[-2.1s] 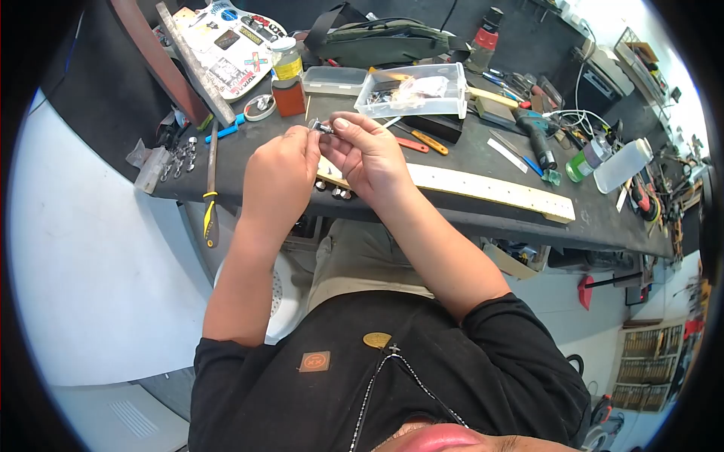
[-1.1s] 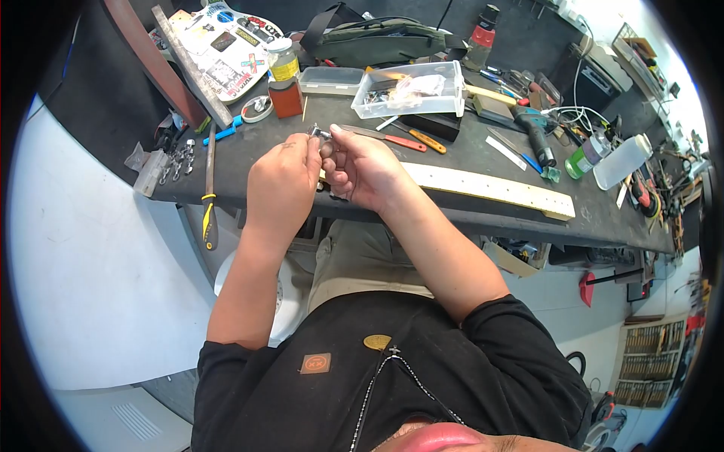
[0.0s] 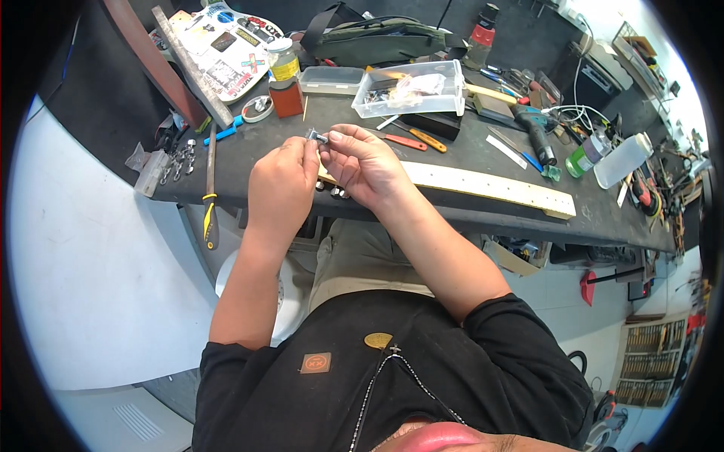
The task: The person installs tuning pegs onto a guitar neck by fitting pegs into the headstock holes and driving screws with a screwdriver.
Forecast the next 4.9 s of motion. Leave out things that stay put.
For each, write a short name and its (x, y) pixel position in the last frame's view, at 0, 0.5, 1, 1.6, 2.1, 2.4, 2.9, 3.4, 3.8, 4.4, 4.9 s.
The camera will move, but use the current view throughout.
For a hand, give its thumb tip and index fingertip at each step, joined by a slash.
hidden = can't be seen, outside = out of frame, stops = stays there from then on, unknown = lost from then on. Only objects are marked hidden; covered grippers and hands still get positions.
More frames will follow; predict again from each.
wooden guitar neck: (436, 176) (436, 176) (436, 176) (383, 178) (385, 180) (386, 182) (394, 180) (407, 181) (388, 181) (375, 180) (376, 180)
chrome tuning peg: (313, 137) (267, 159) (263, 185) (274, 187) (285, 184) (280, 185) (289, 181) (297, 180) stops
small metal bushing: (325, 139) (357, 131) (361, 140) (355, 147) (355, 147) (355, 147) (355, 147) (362, 145) (332, 143) (293, 164) (292, 166)
left hand: (313, 144)/(308, 152) (260, 165)/(277, 168) (256, 191)/(272, 197) (267, 190)/(281, 195) (277, 175)/(288, 183) (275, 177)/(285, 183) (285, 179)/(292, 187) (289, 176)/(300, 176) stops
right hand: (336, 134)/(332, 129) (359, 138)/(356, 124) (366, 147)/(360, 132) (398, 187)/(391, 153) (404, 194)/(395, 155) (404, 196)/(394, 157) (402, 195)/(393, 156) (374, 145)/(365, 134) (343, 143)/(338, 137) (298, 159)/(296, 158) (309, 161)/(311, 154)

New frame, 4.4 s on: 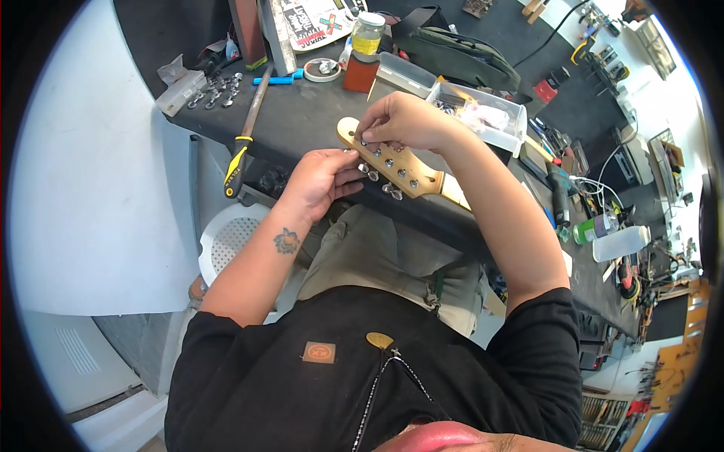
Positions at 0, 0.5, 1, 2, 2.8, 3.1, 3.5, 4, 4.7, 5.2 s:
wooden guitar neck: (457, 192) (452, 191) (451, 191) (444, 191) (525, 227) (522, 225) (475, 201) (491, 214) stops
chrome tuning peg: (355, 158) (355, 157) (355, 157) (356, 158) (356, 157) (356, 156) (356, 156) (353, 161) (346, 171) (346, 171)
small metal bushing: (363, 141) (365, 143) (365, 143) (365, 143) (364, 150) (364, 153) stops
chrome tuning peg: hidden hidden hidden hidden hidden hidden hidden hidden (445, 88) (384, 116)
left hand: (352, 151)/(363, 155) (354, 151)/(364, 156) (352, 152)/(365, 155) (353, 152)/(365, 156) (350, 151)/(364, 157) (350, 152)/(363, 156) (353, 153)/(363, 159) (351, 164)/(333, 174) (344, 133)/(338, 137) (376, 112)/(383, 107)
right hand: (367, 138)/(362, 136) (381, 145)/(381, 138) (382, 138)/(384, 135) (373, 146)/(376, 135) (364, 141)/(373, 135) (370, 152)/(381, 147) (408, 104)/(414, 103) (457, 110)/(448, 100) (448, 93)/(448, 85) (391, 119)/(398, 104)

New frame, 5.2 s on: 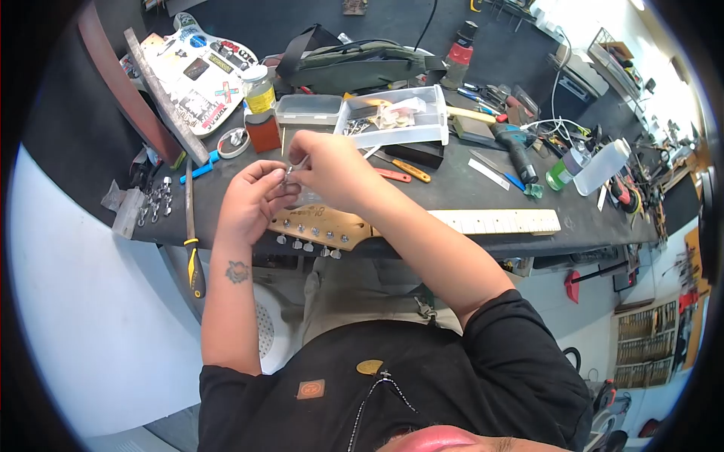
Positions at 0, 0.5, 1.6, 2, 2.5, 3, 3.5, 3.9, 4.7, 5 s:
wooden guitar neck: (443, 221) (443, 221) (443, 221) (443, 221) (443, 221) (443, 221) (422, 224) (425, 224) (391, 230) (389, 224)
chrome tuning peg: (290, 174) (282, 173) (277, 173) (278, 174) (274, 171) (264, 168) (244, 221) (254, 239) (269, 226) (271, 227)
small metal bushing: hidden hidden hidden hidden (285, 164) (290, 163) (308, 179) (308, 179) (308, 179) (312, 174)
left hand: (280, 174)/(288, 163) (274, 168)/(281, 158) (267, 167)/(272, 162) (269, 169)/(273, 164) (267, 167)/(270, 161) (256, 165)/(260, 158) (234, 217)/(237, 208) (250, 241)/(249, 230) (260, 223)/(256, 211) (263, 225)/(260, 212)
right hand: (296, 175)/(296, 157) (291, 169)/(301, 167) (289, 169)/(294, 163) (286, 164)/(293, 161) (284, 172)/(284, 163) (291, 170)/(293, 161) (330, 251)/(326, 202) (335, 249)/(329, 201) (327, 209)/(327, 187) (321, 177)/(322, 168)

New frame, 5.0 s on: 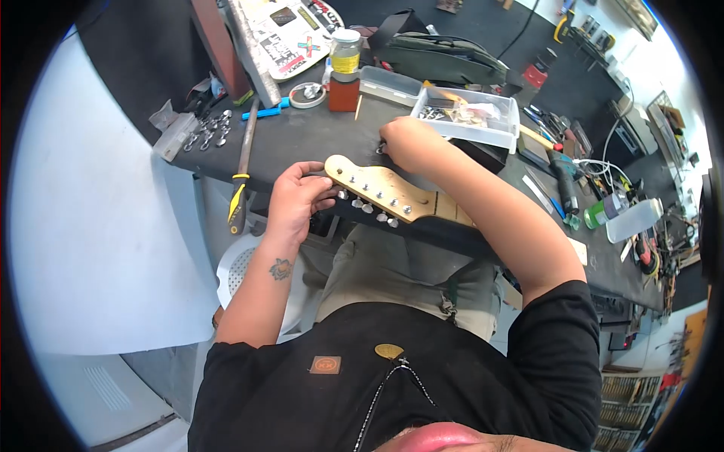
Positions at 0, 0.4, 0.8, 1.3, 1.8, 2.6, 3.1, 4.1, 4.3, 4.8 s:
wooden guitar neck: (452, 209) (455, 210) (454, 208) (445, 208) (456, 209) (444, 210) (436, 208) (435, 209) (435, 209) (408, 212)
small metal bushing: (382, 145) (394, 144) (393, 143) (392, 141) (392, 140) (338, 168) (338, 169) (339, 170) (340, 170) hidden
small metal washer: (380, 151) (380, 151) (380, 149) (337, 164) (339, 170) (339, 170) hidden hidden hidden hidden
right hand: (389, 150)/(392, 143) (398, 147)/(397, 136) (383, 154)/(385, 143) (339, 168)/(341, 159) (401, 144)/(395, 135) (345, 168)/(341, 163) (349, 170)/(353, 165) (354, 172)/(353, 164) (352, 169)/(350, 158) (343, 176)/(355, 169)

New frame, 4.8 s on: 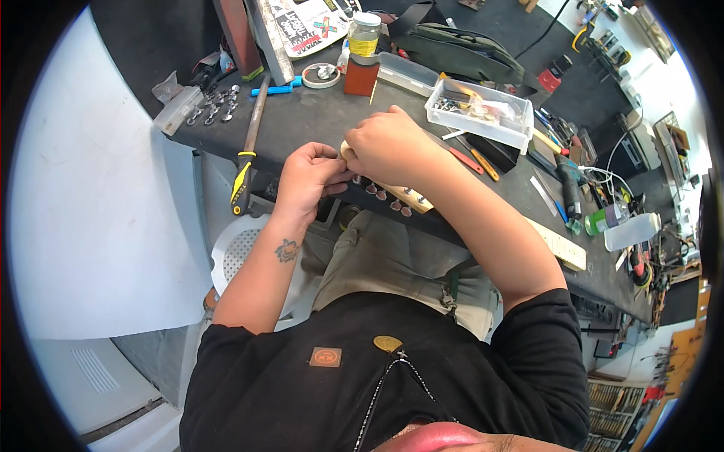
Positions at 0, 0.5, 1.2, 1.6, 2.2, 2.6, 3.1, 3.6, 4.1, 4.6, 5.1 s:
wooden guitar neck: (419, 202) (415, 203) (477, 188) (478, 189) (454, 192) (475, 208) stops
left hand: (342, 158)/(338, 154) (344, 158)/(338, 153) (344, 162)/(344, 133) (359, 142)/(352, 143) (350, 145)/(341, 126) (410, 97)/(406, 91) (451, 105)/(443, 97) (441, 100)/(434, 95) (432, 99)/(440, 82) (437, 108)/(442, 107) (447, 96)/(452, 93)
right hand: (357, 161)/(370, 155) (355, 161)/(373, 158) (478, 205)/(477, 178) (465, 173)/(458, 174) (459, 194)/(464, 176) (515, 147)/(526, 136) (527, 147)/(540, 145) (511, 146)/(523, 143) stops

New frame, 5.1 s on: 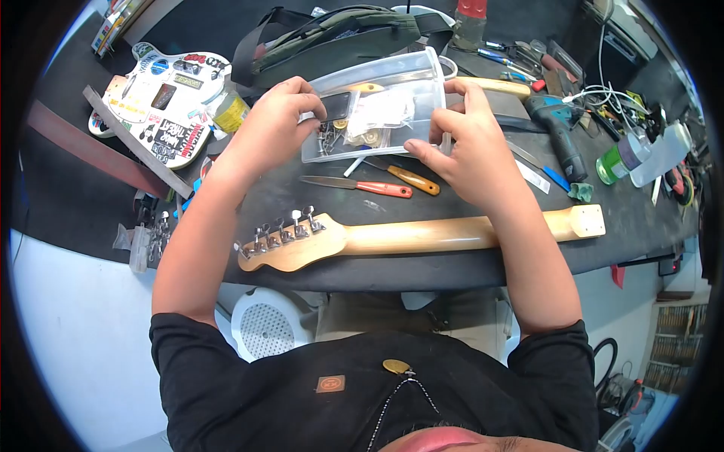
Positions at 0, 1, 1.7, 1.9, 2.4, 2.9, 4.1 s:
clear plastic parts box: (373, 108) (374, 106) (374, 110) (375, 108) (377, 108) (379, 108) (334, 102)
black metal neck plate: (334, 107) (332, 106) (410, 93) stops
small plastic bag of parts: (378, 116) (378, 116) (378, 116) (378, 116) (396, 101) (340, 113) (340, 113)
left hand: (315, 128)/(318, 120) (311, 117)/(315, 97) (390, 109)/(394, 93) (356, 124)/(362, 86) (363, 91)/(375, 66) (346, 138)/(349, 124) (266, 129)/(258, 118)
right hand: (414, 147)/(439, 136) (413, 150)/(438, 140) (415, 147)/(441, 138) (418, 145)/(445, 137) (416, 145)/(443, 133) (414, 145)/(443, 136) (415, 144)/(427, 119)

